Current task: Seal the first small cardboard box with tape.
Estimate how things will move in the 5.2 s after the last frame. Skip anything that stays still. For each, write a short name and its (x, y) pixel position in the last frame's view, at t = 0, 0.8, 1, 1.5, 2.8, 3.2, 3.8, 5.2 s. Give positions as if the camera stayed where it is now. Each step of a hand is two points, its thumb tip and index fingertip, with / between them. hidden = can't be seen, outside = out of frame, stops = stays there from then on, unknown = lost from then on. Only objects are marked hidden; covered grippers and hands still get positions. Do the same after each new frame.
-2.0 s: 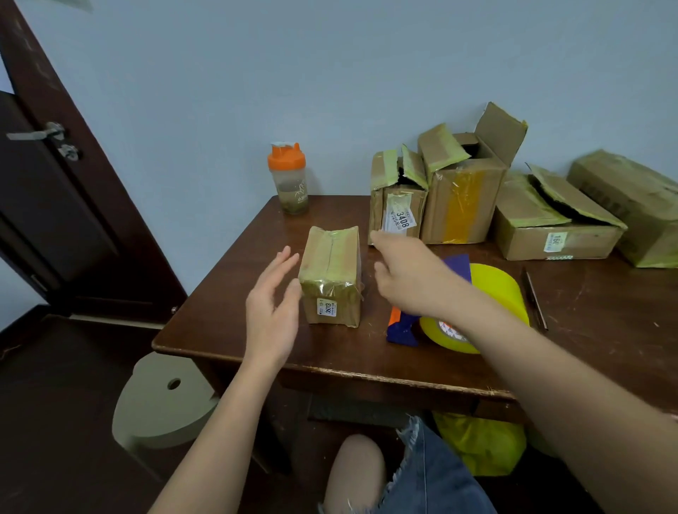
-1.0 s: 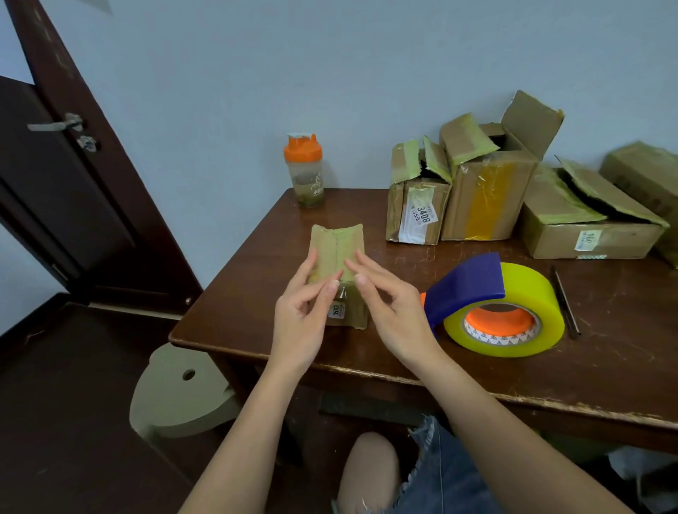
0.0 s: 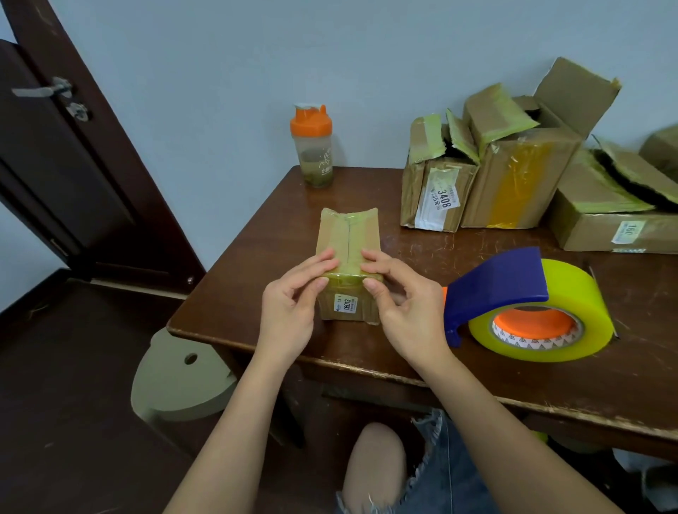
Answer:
small taped cardboard box: (347, 265) (348, 264) (347, 265) (348, 265) (378, 268) (355, 272) (368, 278) (378, 271)
blue and orange tape dispenser with yellow tape roll: (528, 305) (528, 305) (528, 305) (528, 305) hidden hidden hidden (518, 320)
left hand: (321, 276)/(337, 257) (302, 281)/(320, 252) (304, 284)/(322, 253) (320, 282)/(324, 255) (309, 249)/(273, 224) (304, 251)/(290, 231) (380, 294)/(372, 252) (341, 289)/(338, 224)
right hand: (369, 278)/(361, 264) (389, 280)/(370, 255) (384, 282)/(370, 254) (378, 281)/(369, 260) (377, 259)/(366, 244) (390, 238)/(382, 215) (408, 268)/(395, 267) (504, 302)/(449, 275)

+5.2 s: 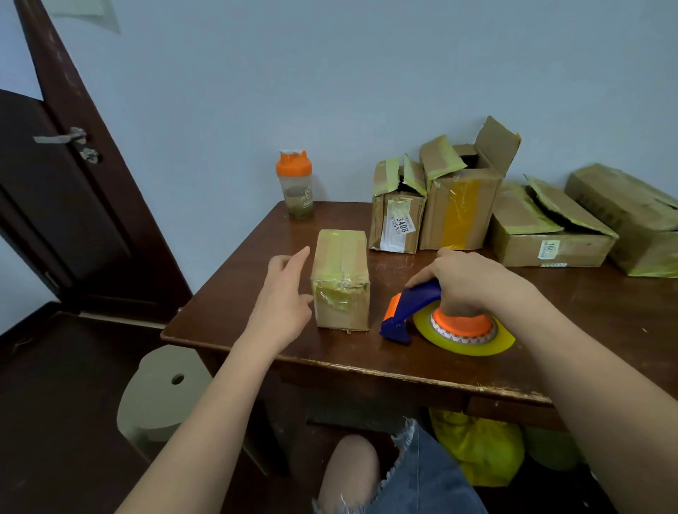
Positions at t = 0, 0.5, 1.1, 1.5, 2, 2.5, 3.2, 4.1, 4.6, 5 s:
blue and orange tape dispenser with yellow tape roll: (450, 314) (478, 296) (474, 312) (451, 321) (441, 332) (434, 330) (422, 306) (431, 284) (453, 275) (455, 282)
left hand: (310, 293)/(308, 241) (369, 318)/(379, 335) (392, 316)/(397, 316) (366, 328)/(376, 322) (369, 334)/(375, 336) (335, 313)/(341, 316) (299, 268)/(304, 283) (260, 255)/(268, 274) (280, 263)/(288, 280) (284, 259)/(291, 275)
right hand: (438, 299)/(398, 281) (471, 269)/(415, 262) (486, 285)/(416, 275) (454, 322)/(406, 278) (444, 331)/(390, 281) (447, 327)/(388, 272) (427, 292)/(375, 241) (430, 267)/(377, 225) (444, 260)/(399, 218) (445, 273)/(405, 225)

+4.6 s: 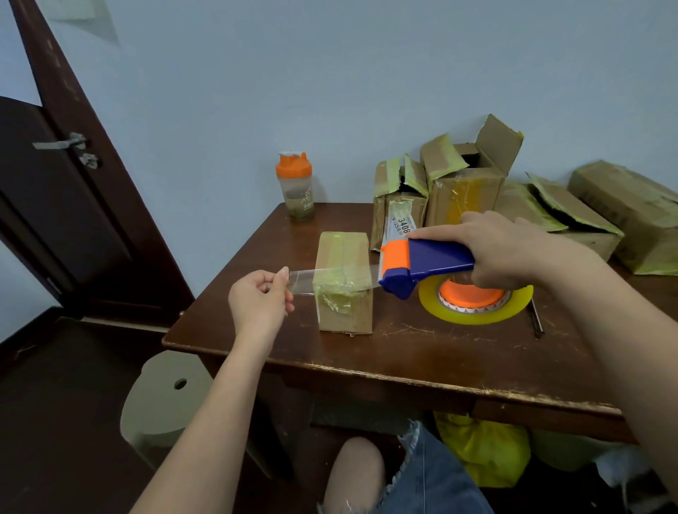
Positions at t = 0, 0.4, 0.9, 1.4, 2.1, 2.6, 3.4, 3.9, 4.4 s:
blue and orange tape dispenser with yellow tape roll: (458, 278) (460, 284) (456, 289) (446, 296) (440, 298) (440, 298) (445, 302) (458, 300) (449, 300)
left hand: (282, 268)/(290, 284) (286, 263)/(293, 279) (288, 271)/(295, 287) (303, 286)/(309, 305) (303, 293)/(292, 289) (342, 299)/(348, 272) (360, 302)/(359, 272) (363, 297)/(363, 266) (350, 298)/(363, 260)
right hand: (448, 262)/(402, 219) (449, 275)/(408, 227) (447, 280)/(409, 234) (450, 281)/(401, 242) (440, 282)/(393, 246) (442, 284)/(392, 246) (451, 289)/(399, 245) (462, 287)/(406, 242) (440, 279)/(388, 258)

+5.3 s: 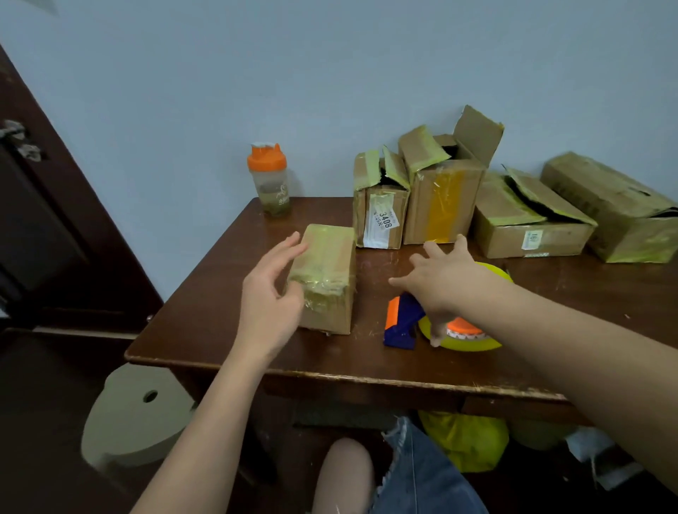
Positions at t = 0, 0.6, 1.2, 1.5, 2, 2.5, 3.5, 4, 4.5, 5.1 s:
left hand: (293, 284)/(308, 240) (290, 279)/(295, 259) (295, 290)/(303, 264) (309, 288)/(316, 269) (311, 294)/(316, 276) (303, 295)/(317, 275) (299, 292)/(295, 265) (300, 299)/(292, 269) (309, 301)/(291, 268) (314, 314)/(297, 264)
right hand: (436, 342)/(395, 279) (342, 306)/(359, 262) (342, 283)/(347, 241) (330, 283)/(326, 265) (325, 289)/(327, 269) (346, 289)/(332, 262) (344, 292)/(349, 261) (341, 294)/(349, 262) (332, 300)/(347, 264) (330, 314)/(341, 256)

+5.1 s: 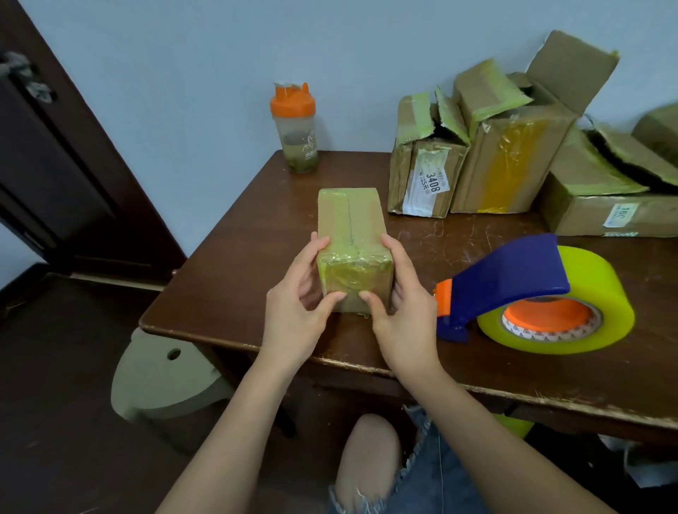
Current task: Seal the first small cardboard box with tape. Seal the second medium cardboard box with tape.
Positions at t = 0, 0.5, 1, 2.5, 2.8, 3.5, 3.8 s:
small taped cardboard box: (354, 249) (329, 249) (325, 252) (341, 142) stops
medium cardboard box with white 3408 label: (428, 157) (428, 157) (428, 157) (418, 150) (410, 183) (344, 255) (337, 257)
left hand: (345, 294)/(327, 235) (309, 272)/(285, 244) (345, 285)/(315, 243) (372, 166)/(371, 141) (368, 146)/(367, 144) (312, 218)/(290, 192) (294, 218)/(288, 215)
right hand: (364, 295)/(383, 229) (366, 252)/(384, 188) (378, 263)/(364, 234) (438, 167)/(434, 163) (445, 175)/(432, 165) (390, 206)/(386, 198) (407, 212)/(396, 189)

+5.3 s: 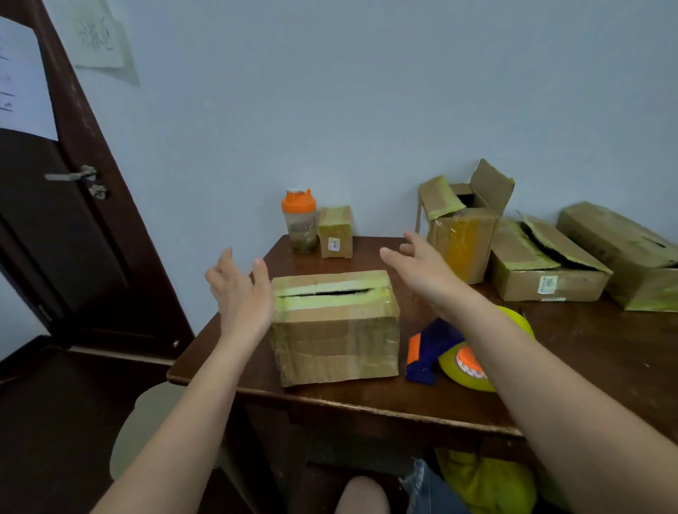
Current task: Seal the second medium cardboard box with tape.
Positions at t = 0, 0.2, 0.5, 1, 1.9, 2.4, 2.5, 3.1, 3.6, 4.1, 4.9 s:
blue and orange tape dispenser with yellow tape roll: (471, 350) (471, 350) (472, 354) (477, 357) (490, 352) (506, 284) (488, 271) (378, 243) (365, 253) (398, 252) (386, 266)
left hand: (256, 257)/(229, 248) (343, 283)/(326, 248) (380, 328)/(372, 297) (376, 333)/(370, 297) (381, 336)/(374, 295) (377, 298)/(367, 284) (369, 288)/(370, 287) (310, 251)/(318, 252) (294, 260)/(295, 258) (257, 266)/(257, 267) (264, 271)/(263, 278)
right hand: (382, 245)/(401, 228) (405, 308)/(399, 276) (452, 365)/(422, 324) (468, 335)/(424, 320) (481, 323)/(431, 318) (507, 251)/(442, 243) (496, 238)/(427, 229) (390, 221)/(334, 201) (375, 237)/(320, 213) (403, 232)/(345, 210) (380, 239)/(326, 234)

